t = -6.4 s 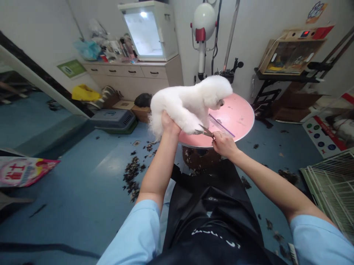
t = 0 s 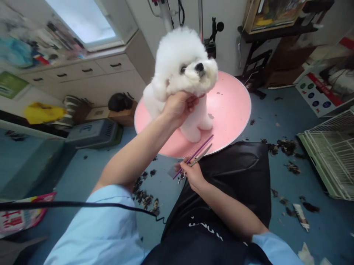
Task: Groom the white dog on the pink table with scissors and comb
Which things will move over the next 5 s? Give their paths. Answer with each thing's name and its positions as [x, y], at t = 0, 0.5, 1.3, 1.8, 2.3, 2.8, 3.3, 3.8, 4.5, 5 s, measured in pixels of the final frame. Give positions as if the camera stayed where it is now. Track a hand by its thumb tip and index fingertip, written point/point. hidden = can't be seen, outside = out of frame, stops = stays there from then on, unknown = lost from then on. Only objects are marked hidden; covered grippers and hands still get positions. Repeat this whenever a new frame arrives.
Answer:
fluffy white dog: [178, 81] [180, 85] [183, 87] [181, 89] [184, 83] [190, 83] [188, 84] [186, 84] [187, 86] [184, 87]
curved steel scissors: [195, 160] [186, 159] [187, 159] [208, 161] [180, 154] [178, 143] [179, 145] [182, 146] [185, 150] [190, 149]
purple grooming comb: [192, 157] [183, 152] [184, 154] [207, 156] [222, 126] stops
left hand: [195, 93]/[196, 88] [199, 101]/[201, 97] [199, 104]/[200, 98] [191, 104]/[190, 96] [212, 96]/[209, 91] [209, 95]/[207, 91] [208, 96]/[207, 90] [204, 96]/[205, 90] [202, 99]/[202, 92] [203, 100]/[199, 94]
right hand: [176, 160]/[183, 161] [171, 162]/[177, 162] [172, 161]/[178, 161] [195, 153]/[197, 155] [170, 166]/[176, 157] [161, 148]/[166, 146] [162, 152]/[169, 149] [167, 154]/[172, 150] [170, 158]/[175, 153] [180, 163]/[183, 157]

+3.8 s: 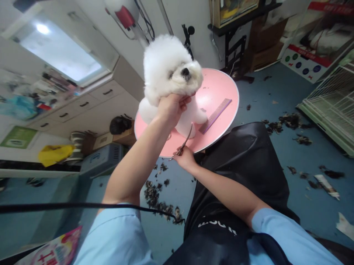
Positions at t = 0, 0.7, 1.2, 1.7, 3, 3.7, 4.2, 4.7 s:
curved steel scissors: [184, 144] [188, 148] [192, 145] [193, 146] [199, 139] [199, 156] [189, 152] [180, 153]
right hand: [172, 156]/[176, 151] [176, 159]/[180, 153] [187, 161]/[188, 154] [187, 162]/[189, 157] [206, 153]/[194, 148] [194, 169]/[195, 162] [181, 164]/[184, 158] [168, 161]/[175, 156]

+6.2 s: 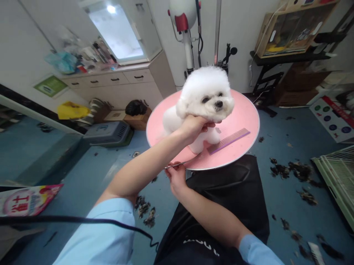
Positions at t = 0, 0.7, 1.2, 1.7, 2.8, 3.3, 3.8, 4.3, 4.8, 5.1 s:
fluffy white dog: [198, 107] [195, 111] [197, 121] [203, 123] hidden hidden [204, 115] stops
curved steel scissors: [182, 163] [234, 172] [230, 172] [222, 186] hidden hidden [190, 168] [180, 160] stops
left hand: [215, 119]/[214, 116] [203, 123]/[202, 122] [177, 134]/[177, 133] [185, 117]/[185, 117] unknown
right hand: [168, 167]/[176, 164] [222, 177]/[226, 172] [222, 179]/[229, 186] [221, 195]/[226, 199] unknown

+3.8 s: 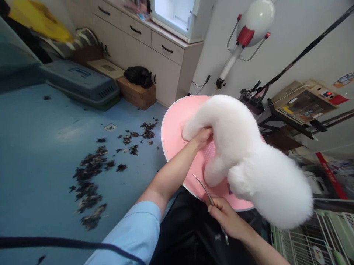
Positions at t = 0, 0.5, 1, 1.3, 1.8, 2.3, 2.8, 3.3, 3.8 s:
fluffy white dog: [243, 147] [243, 147] [242, 148] [242, 149] [241, 148] [245, 149] [251, 145] [252, 145] [248, 146]
curved steel scissors: [211, 201] [209, 190] [207, 186] [205, 184] [205, 195] [204, 205] [212, 186] [209, 187] [205, 193]
right hand: [203, 208]/[214, 216] [205, 212]/[198, 193] [197, 200]/[197, 186] [194, 197]/[195, 184] [194, 218]/[195, 208] [201, 229]/[194, 209] [206, 207]/[204, 192] [203, 204]/[201, 191] [199, 212]/[197, 198]

